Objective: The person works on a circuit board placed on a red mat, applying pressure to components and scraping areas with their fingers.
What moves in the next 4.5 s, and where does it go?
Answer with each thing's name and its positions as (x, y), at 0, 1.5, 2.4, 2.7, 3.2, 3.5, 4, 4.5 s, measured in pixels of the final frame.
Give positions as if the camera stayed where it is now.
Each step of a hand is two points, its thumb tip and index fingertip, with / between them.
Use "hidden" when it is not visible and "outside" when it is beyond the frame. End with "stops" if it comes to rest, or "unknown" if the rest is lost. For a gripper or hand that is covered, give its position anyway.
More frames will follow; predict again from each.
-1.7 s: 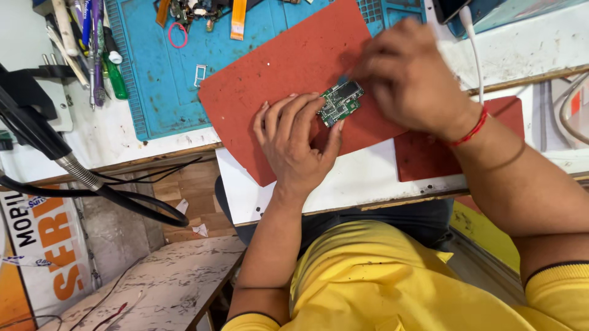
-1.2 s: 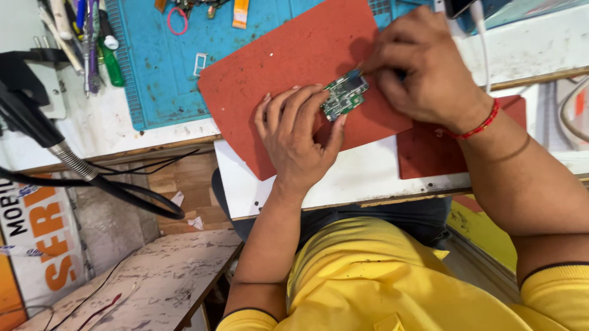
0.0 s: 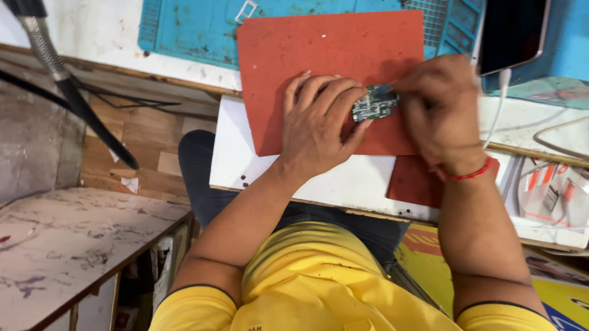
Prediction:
green brush with blue bristles: (387, 91) (383, 104) (398, 99) (383, 110) (380, 99) (375, 92) stops
right hand: (404, 96)/(396, 94) (405, 106)/(395, 104) (423, 100)/(414, 99) (407, 116)/(399, 113) (406, 102)/(393, 101) (398, 97)/(387, 95) (395, 96)/(384, 94) (396, 96)/(382, 96)

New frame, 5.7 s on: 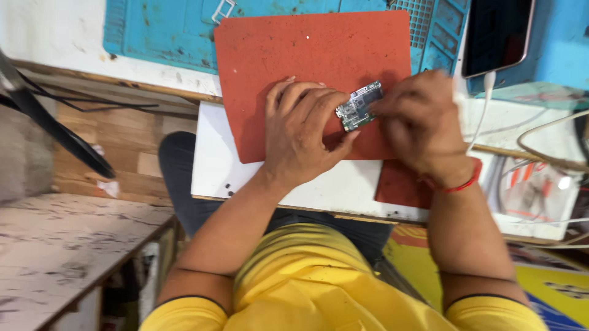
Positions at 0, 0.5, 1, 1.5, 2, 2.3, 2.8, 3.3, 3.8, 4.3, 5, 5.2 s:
green brush with blue bristles: (366, 111) (354, 107) (351, 111) (357, 108) (344, 117) (357, 122) (357, 123) (384, 97) (378, 88) (377, 96) (366, 110) (362, 107)
left hand: (352, 131)/(343, 98) (360, 129)/(355, 92) (357, 132)/(353, 94) (356, 128)/(354, 96) (354, 131)/(352, 97) (356, 129)/(352, 96) (354, 128)/(351, 95) (353, 128)/(347, 95) (357, 125)/(349, 94) (361, 131)/(348, 101) (363, 125)/(355, 98) (365, 125)/(354, 97)
right hand: (390, 113)/(378, 112) (381, 120)/(367, 106) (374, 126)/(364, 118) (381, 123)/(368, 112) (371, 128)/(356, 120) (382, 131)/(369, 124) (385, 128)/(374, 123) (405, 109)/(391, 101) (396, 95)/(387, 83) (382, 113)/(379, 103) (372, 136)/(372, 116) (391, 112)/(396, 94)

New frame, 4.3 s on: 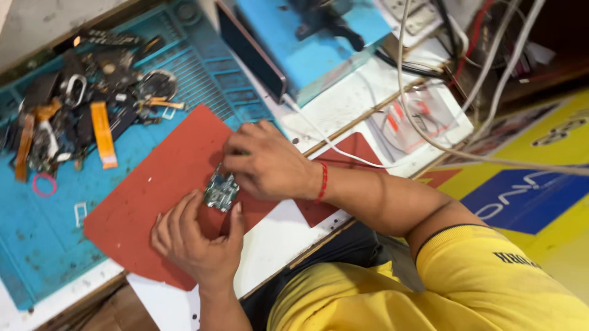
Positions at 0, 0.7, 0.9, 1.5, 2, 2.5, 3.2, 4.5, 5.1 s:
small green circuit board: (222, 189) (224, 188) (227, 184) (214, 196) (219, 191) (216, 195) (221, 198) (216, 201) (222, 195)
green brush with blue bristles: (223, 172) (223, 187) (219, 187) (208, 186) (213, 175) (212, 185) (225, 173) (225, 214) (243, 184)
right hand: (239, 177)/(228, 175) (248, 196)/(230, 188) (245, 171)/(233, 161) (234, 170)/(219, 174) (230, 165)/(219, 166) (235, 184)/(221, 186) (245, 173)/(227, 181) (249, 193)/(230, 207) (264, 183)/(251, 188)

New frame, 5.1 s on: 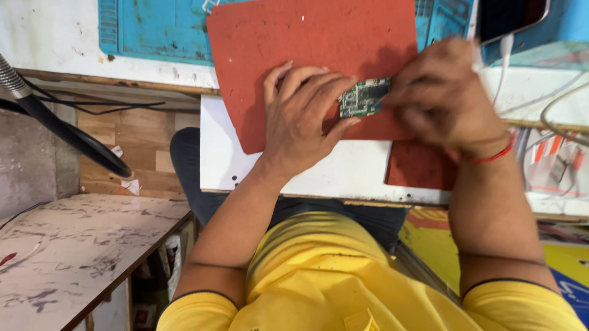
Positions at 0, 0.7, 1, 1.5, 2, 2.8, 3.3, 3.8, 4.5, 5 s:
small green circuit board: (364, 97) (367, 100) (366, 101) (367, 101) (368, 100) (365, 105) (366, 99) (367, 98) (361, 100) (350, 110)
green brush with blue bristles: (380, 103) (384, 111) (381, 116) (386, 103) (386, 90) (385, 90) (383, 90) (392, 80) (363, 96) (342, 103)
right hand: (399, 118)/(389, 113) (411, 109)/(399, 106) (404, 116)/(392, 114) (408, 98)/(398, 99) (414, 88)/(397, 89) (403, 89)/(391, 89) (405, 105)/(397, 103) (413, 83)/(404, 78) (387, 120)/(374, 114) (364, 115)/(350, 104)

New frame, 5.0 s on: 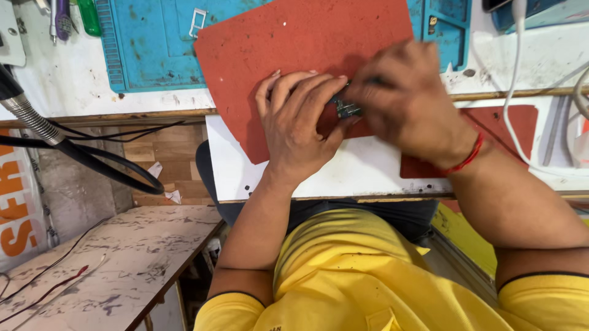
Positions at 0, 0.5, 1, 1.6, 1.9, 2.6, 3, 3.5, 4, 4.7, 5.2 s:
small green circuit board: (347, 105) (354, 99) (350, 101) (360, 95) (359, 95) (357, 102) (352, 103) (356, 99) (363, 97) stops
green brush with blue bristles: (339, 98) (351, 100) (344, 95) (368, 86) (369, 95) (351, 86) (342, 99) (357, 104) (374, 106) (365, 90) (384, 94)
right hand: (365, 106)/(345, 100) (373, 114)/(360, 111) (368, 108)/(353, 104) (392, 85)/(374, 83) (404, 88)/(386, 85) (382, 96)/(360, 93) (374, 104)/(357, 104) (382, 117)/(368, 113) (406, 110)/(394, 108) (405, 82)/(388, 82) (420, 79)/(401, 79)

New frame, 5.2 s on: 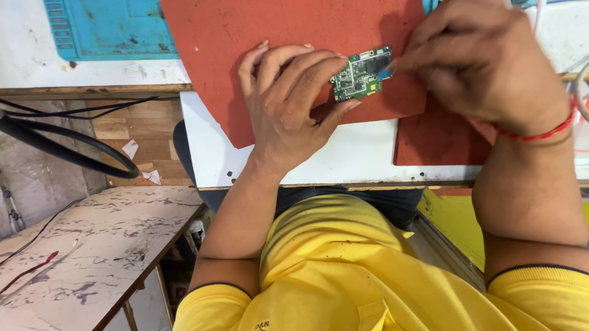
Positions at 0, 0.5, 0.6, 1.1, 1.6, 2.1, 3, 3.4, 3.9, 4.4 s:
green brush with blue bristles: (386, 74) (400, 61) (400, 53) (388, 55) (361, 82) (353, 85) (374, 71) (386, 69) (367, 75) (349, 81)
right hand: (427, 58)/(407, 56) (434, 44)/(423, 43) (447, 63)/(426, 56) (422, 74)/(402, 73) (402, 91)/(382, 84) (399, 88)/(378, 81) (397, 86)/(382, 76) (408, 67)/(393, 60) (405, 61)/(389, 56) (385, 87)/(365, 77)

